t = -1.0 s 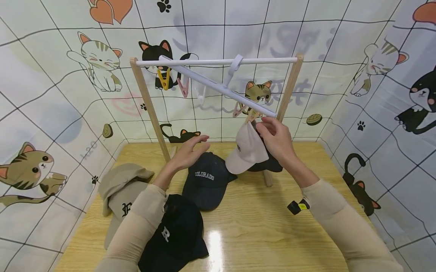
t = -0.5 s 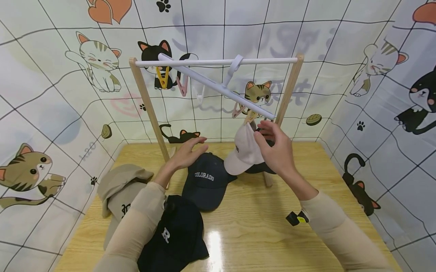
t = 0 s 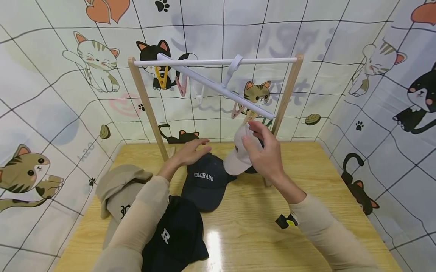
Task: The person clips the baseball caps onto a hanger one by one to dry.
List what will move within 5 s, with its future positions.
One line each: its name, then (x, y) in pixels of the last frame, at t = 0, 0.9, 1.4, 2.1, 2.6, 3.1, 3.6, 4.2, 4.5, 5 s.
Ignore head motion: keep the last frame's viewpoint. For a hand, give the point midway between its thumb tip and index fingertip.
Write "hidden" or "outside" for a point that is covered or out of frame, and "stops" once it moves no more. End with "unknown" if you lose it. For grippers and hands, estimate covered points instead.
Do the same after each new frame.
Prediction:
left hand: (212, 144) (216, 150) (215, 151) (207, 155) (206, 155) (205, 156) (205, 157) (205, 157) (206, 157) (209, 156)
right hand: (250, 129) (240, 121) (241, 114) (238, 110) (239, 106) (238, 104) (238, 101) (240, 102) (239, 103) (237, 105)

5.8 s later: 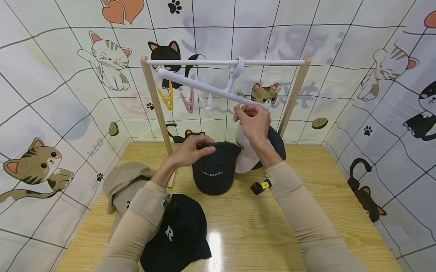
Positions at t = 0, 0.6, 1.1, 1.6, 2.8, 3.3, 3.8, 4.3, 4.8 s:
navy COLORADO cap: (215, 168) (219, 168) (227, 167) (227, 163) (230, 156) (230, 154) (234, 155) stops
left hand: (218, 149) (220, 147) (224, 148) (228, 141) (228, 131) (229, 131) (230, 129) (231, 127) (232, 124)

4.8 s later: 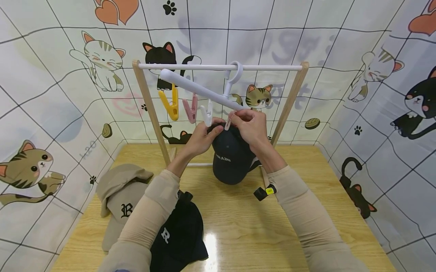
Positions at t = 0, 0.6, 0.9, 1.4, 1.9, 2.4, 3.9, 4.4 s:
left hand: (228, 125) (228, 124) (227, 124) (228, 123) (227, 121) (224, 127) (203, 191) (201, 200)
right hand: (233, 115) (231, 116) (231, 116) (232, 116) (233, 114) (233, 116) (237, 129) (219, 126)

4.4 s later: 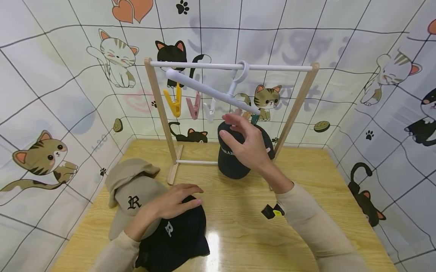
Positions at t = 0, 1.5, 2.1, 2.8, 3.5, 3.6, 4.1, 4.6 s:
black cap with white R: (176, 230) (176, 230) (176, 232) (184, 227) (202, 211) (206, 208) (208, 198) (211, 185)
white hanger with colored clips: (219, 94) (219, 94) (218, 94) (218, 95) (216, 98) (216, 99) (215, 100) (213, 102)
left hand: (205, 196) (192, 199) (192, 199) (197, 199) (203, 187) (204, 185) (208, 177) (207, 163)
right hand: (226, 124) (210, 107) (211, 105) (210, 105) (210, 111) stops

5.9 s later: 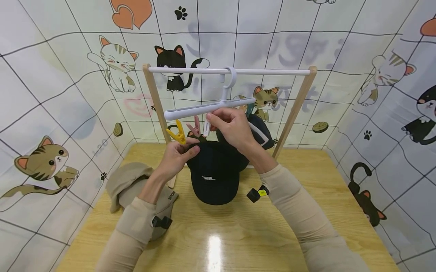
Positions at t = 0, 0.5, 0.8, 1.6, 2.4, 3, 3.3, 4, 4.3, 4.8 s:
black cap with white R: (215, 172) (213, 170) (213, 170) (215, 166) (213, 166) (212, 164) (213, 162) (215, 158) stops
left hand: (202, 146) (202, 143) (203, 142) (204, 139) (203, 134) (203, 133) (204, 135) (204, 132) (203, 132) (201, 135)

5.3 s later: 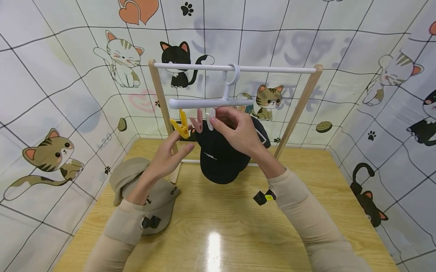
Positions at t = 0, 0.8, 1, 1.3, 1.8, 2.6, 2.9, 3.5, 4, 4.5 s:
beige cap with black R: (151, 202) (151, 202) (151, 202) (151, 202) (151, 202) (151, 202) (149, 203) (150, 213) (156, 221) (159, 219)
left hand: (195, 136) (161, 153) (155, 158) (155, 168) (158, 177) (158, 177) (159, 176) (160, 177) (167, 180) (173, 184)
right hand: (216, 117) (219, 119) (218, 120) (215, 123) (206, 124) (199, 118) stops

